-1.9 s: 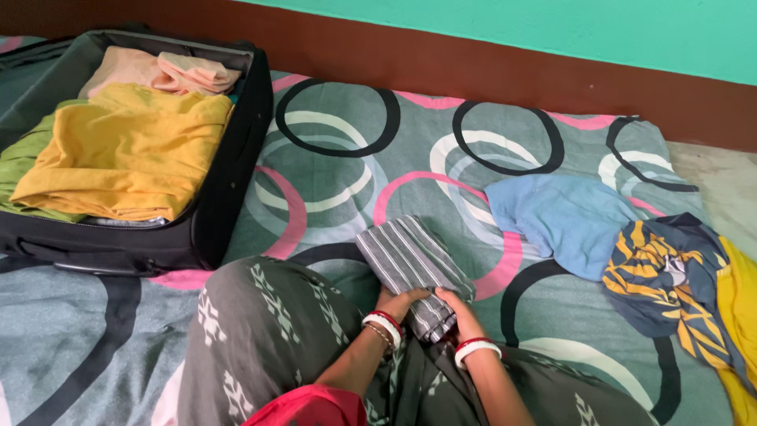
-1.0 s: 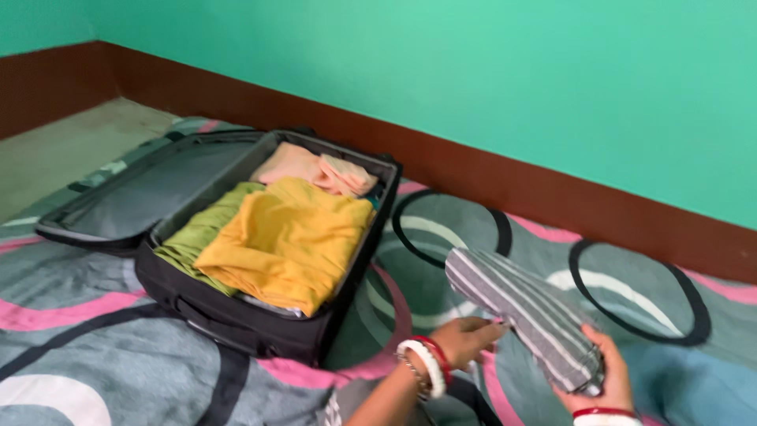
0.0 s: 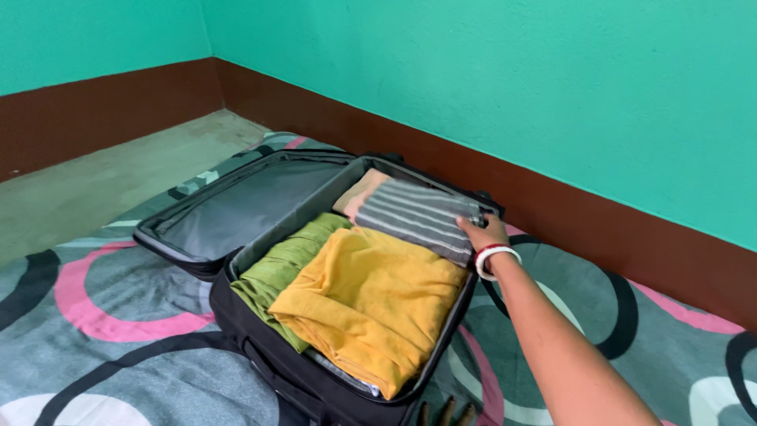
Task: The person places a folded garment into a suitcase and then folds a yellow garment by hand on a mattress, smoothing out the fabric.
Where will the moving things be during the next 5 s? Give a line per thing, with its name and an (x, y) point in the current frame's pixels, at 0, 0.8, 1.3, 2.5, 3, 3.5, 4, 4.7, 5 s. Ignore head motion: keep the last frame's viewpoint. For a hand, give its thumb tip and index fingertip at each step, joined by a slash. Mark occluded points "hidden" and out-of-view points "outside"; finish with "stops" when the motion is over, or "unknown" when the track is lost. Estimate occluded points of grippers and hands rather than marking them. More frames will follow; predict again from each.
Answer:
left hand: (489, 423)/(488, 407) outside/(488, 417) outside/(499, 413) outside outside outside outside outside outside
right hand: (457, 218)/(480, 213) (433, 257)/(439, 231) (509, 314)/(534, 290) outside outside outside outside unknown

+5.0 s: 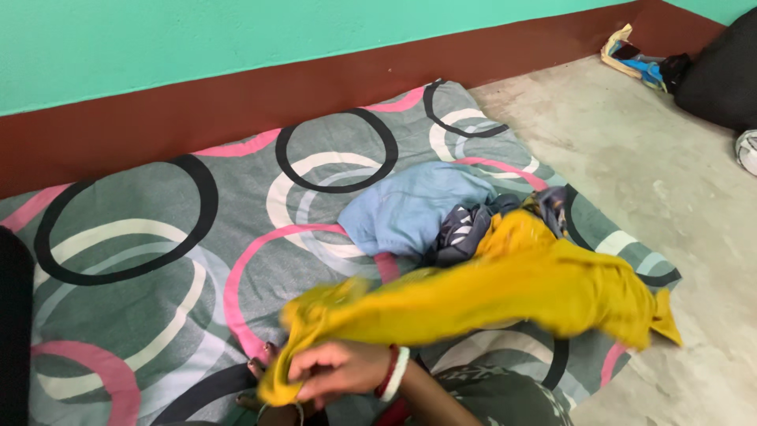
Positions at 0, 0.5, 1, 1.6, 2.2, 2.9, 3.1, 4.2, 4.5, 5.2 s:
mustard yellow sequined garment: (485, 296) (439, 340) (406, 321) (347, 321) (302, 333) (320, 331) (320, 331) (321, 351) (319, 359) (353, 371)
navy leaf-print garment: (485, 231) (485, 231) (485, 231) (485, 231) (485, 231) (564, 222) (543, 241) (556, 244) stops
left hand: (347, 396)/(294, 348) (336, 391)/(285, 342) (332, 390)/(283, 342) (324, 382)/(275, 341) (344, 390)/(296, 347) (325, 393)/(280, 358) (321, 392)/(279, 365) (277, 383)/(273, 383) (330, 386)/(324, 366) (307, 377)/(298, 303)
right hand: (305, 397)/(298, 391) (563, 339)/(578, 329) (457, 274)/(470, 258) (459, 259)/(456, 251) (341, 336)/(331, 320) (553, 216)/(562, 202) (485, 243)/(485, 216) (376, 382)/(366, 366) (385, 389)/(368, 376) (424, 309)/(413, 287)

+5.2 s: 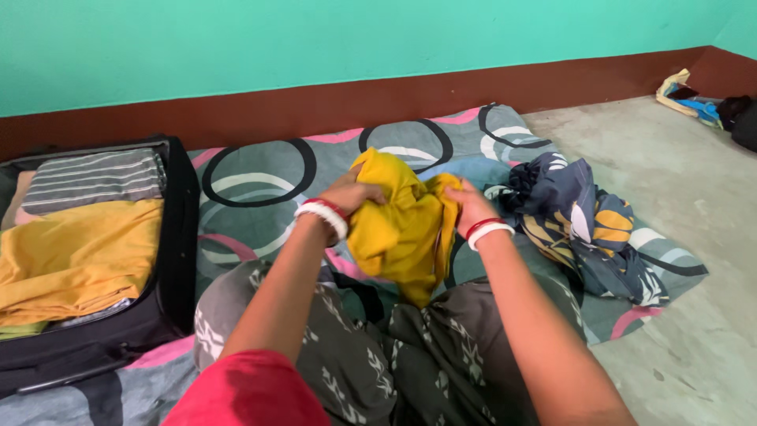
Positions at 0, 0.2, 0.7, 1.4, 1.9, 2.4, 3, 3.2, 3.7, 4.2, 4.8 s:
mustard yellow sequined garment: (402, 225) (403, 225) (404, 237) (393, 248) (385, 239) (392, 245) (394, 246) (395, 252) (398, 244) (371, 253) (413, 181)
left hand: (380, 191)/(377, 171) (363, 218)/(355, 225) (393, 246)/(366, 216) (342, 201)/(352, 194) (337, 213)/(331, 200) (335, 206)/(344, 199) (382, 216)/(398, 205) (370, 208)/(382, 206) (409, 242)/(390, 231) (334, 195)/(334, 190) (339, 201)/(343, 200)
right hand: (447, 187)/(442, 177) (468, 184)/(453, 173) (447, 183)/(439, 179) (413, 216)/(417, 204) (433, 192)/(435, 191) (383, 290)/(380, 288) (402, 212)/(388, 209) (410, 210)/(407, 208) (410, 199)/(405, 193) (418, 262)/(408, 242) (474, 188)/(480, 176)

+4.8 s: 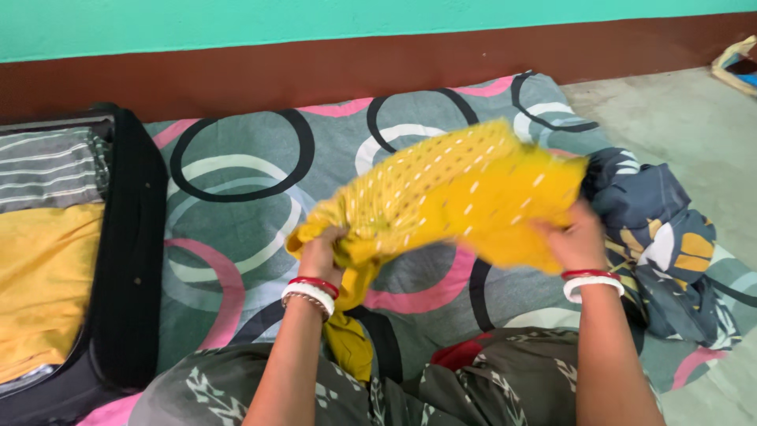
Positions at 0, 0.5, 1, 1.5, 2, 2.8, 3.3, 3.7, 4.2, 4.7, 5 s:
mustard yellow sequined garment: (444, 201) (442, 262) (451, 264) (430, 252) (416, 258) (455, 262) (453, 252) (456, 262) (456, 274) (465, 269) (451, 228)
left hand: (341, 227)/(347, 222) (408, 378)/(394, 365) (434, 377)/(424, 368) (349, 256)/(341, 251) (324, 272)/(304, 285) (388, 277)/(391, 254) (389, 261)/(391, 260) (401, 330)/(393, 339) (376, 302)/(367, 302) (390, 306)/(385, 289) (372, 246)/(374, 224)
right hand: (530, 221)/(537, 202) (425, 229)/(425, 216) (397, 226)/(396, 225) (437, 242)/(441, 214) (488, 258)/(477, 238) (418, 263)/(413, 250) (418, 276)/(412, 244) (477, 258)/(461, 253) (476, 314)/(490, 300) (449, 293)/(460, 234) (479, 222)/(500, 197)

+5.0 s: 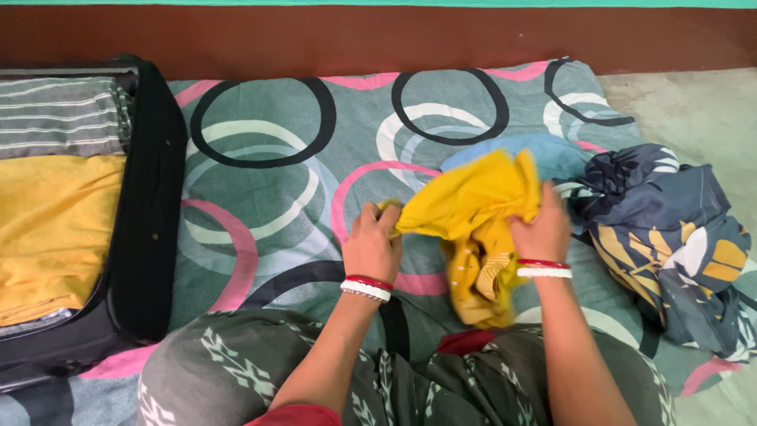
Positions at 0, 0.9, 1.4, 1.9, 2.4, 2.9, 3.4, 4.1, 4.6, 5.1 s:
mustard yellow sequined garment: (479, 219) (415, 259) (417, 256) (422, 246) (425, 240) (431, 248) (435, 249) (454, 241) (423, 246) (443, 245)
left hand: (394, 230)/(399, 207) (341, 252)/(324, 232) (327, 241)/(308, 238) (371, 212)/(362, 211) (372, 208)/(366, 202) (405, 210)/(407, 218) (415, 224)/(421, 227) (413, 254)/(410, 247) (344, 189)/(324, 185) (426, 243)/(420, 230)
right hand: (509, 216)/(535, 191) (491, 258)/(497, 246) (429, 255)/(428, 241) (425, 252)/(423, 247) (434, 251)/(429, 237) (436, 250)/(430, 240) (427, 240)/(434, 231) (491, 197)/(496, 190) (449, 223)/(453, 216) (434, 236)/(432, 216)

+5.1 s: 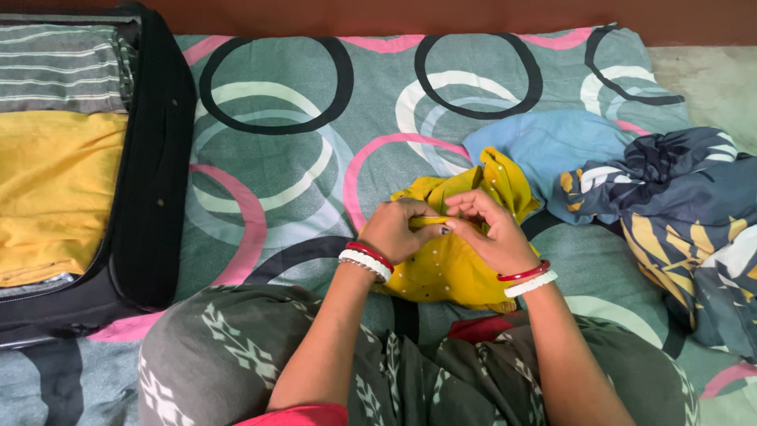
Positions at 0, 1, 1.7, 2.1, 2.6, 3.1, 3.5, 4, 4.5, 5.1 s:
mustard yellow sequined garment: (459, 237) (395, 232) (409, 241) (394, 209) (378, 225) (389, 215) (394, 235) (392, 232) stops
left hand: (440, 233)/(434, 219) (290, 158)/(288, 161) (309, 166)/(305, 164) (265, 137)/(260, 139) (245, 141)/(242, 145) (261, 145)/(259, 143) (275, 172)/(275, 169) (265, 167)/(266, 164) stops
right hand: (449, 227)/(448, 205) (485, 249)/(490, 244) (520, 258)/(544, 252) (537, 179)/(550, 172) (485, 226)/(484, 214) (552, 170)/(555, 171) (506, 236)/(510, 224) (496, 283)/(503, 273) (513, 243)/(517, 232) (507, 261)/(500, 259)

